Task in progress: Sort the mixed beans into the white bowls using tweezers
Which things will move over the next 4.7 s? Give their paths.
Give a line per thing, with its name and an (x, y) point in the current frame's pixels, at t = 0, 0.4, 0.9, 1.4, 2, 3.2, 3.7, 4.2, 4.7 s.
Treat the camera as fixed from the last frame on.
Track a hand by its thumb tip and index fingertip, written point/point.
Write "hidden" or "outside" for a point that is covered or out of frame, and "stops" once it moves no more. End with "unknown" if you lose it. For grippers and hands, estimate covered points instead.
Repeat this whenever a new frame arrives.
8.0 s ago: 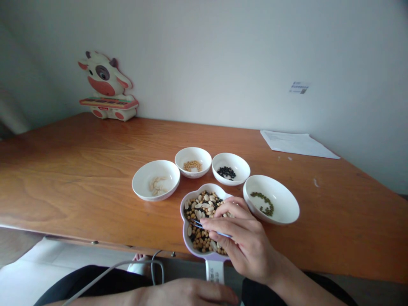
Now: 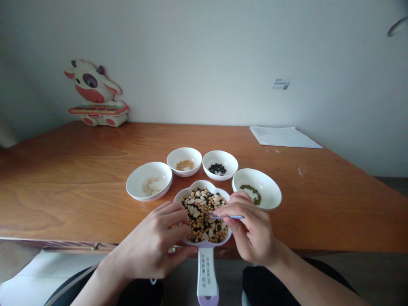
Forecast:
light blue tweezers: (228, 216) (227, 222) (224, 220) (222, 224) (219, 223) stops
left hand: (196, 244)/(190, 246) (194, 243)/(197, 240) (188, 231)/(196, 232) (187, 221)/(190, 230) (190, 224)/(186, 237) stops
right hand: (227, 218)/(217, 219) (227, 224)/(217, 226) (223, 221)/(214, 223) (223, 225)/(212, 225) (218, 225)/(210, 225) (221, 220)/(215, 225) stops

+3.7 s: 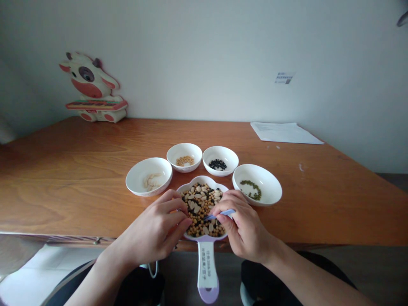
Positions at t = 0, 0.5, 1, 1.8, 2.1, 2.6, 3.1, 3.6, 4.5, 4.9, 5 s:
light blue tweezers: (221, 214) (220, 214) (220, 215) (223, 214) (221, 215) (220, 214) (223, 214) (226, 213) (288, 184) (273, 198) (256, 211)
left hand: (191, 218)/(186, 233) (190, 219)/(186, 233) (191, 218)/(187, 232) (191, 219)/(187, 232) (190, 220)/(187, 233) (190, 218)/(187, 231) (190, 219)/(186, 232) (190, 219)/(187, 233) (188, 220)/(194, 230) (189, 220)/(190, 234) (190, 221)/(189, 236)
right hand: (220, 215)/(215, 219) (220, 215)/(214, 218) (220, 216)/(214, 220) (224, 216)/(216, 218) (222, 216)/(215, 218) (220, 216)/(213, 219) (223, 216)/(215, 217) (227, 215)/(218, 216) (286, 185)/(281, 182) (269, 200)/(265, 197) (252, 211)/(247, 210)

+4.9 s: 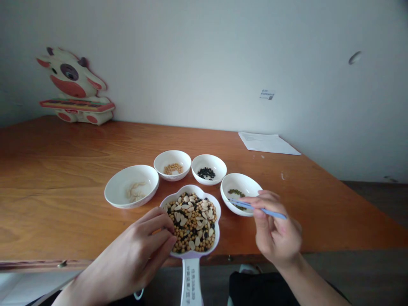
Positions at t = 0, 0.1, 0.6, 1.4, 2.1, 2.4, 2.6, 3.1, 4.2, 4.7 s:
light blue tweezers: (258, 209) (242, 223) (210, 234) (205, 235) (210, 231) (214, 228) (219, 224) (260, 202) (245, 221) (214, 229)
left hand: (174, 235)/(175, 251) (174, 237)/(173, 253) (174, 238)/(169, 258) stops
right hand: (255, 211)/(251, 208) (239, 223)/(233, 223) (211, 236)/(203, 240) (205, 238)/(196, 240) (212, 233)/(204, 235) (216, 230)/(207, 232) (222, 226)/(212, 227) (258, 206)/(253, 201) (244, 222)/(237, 222) (215, 231)/(207, 233)

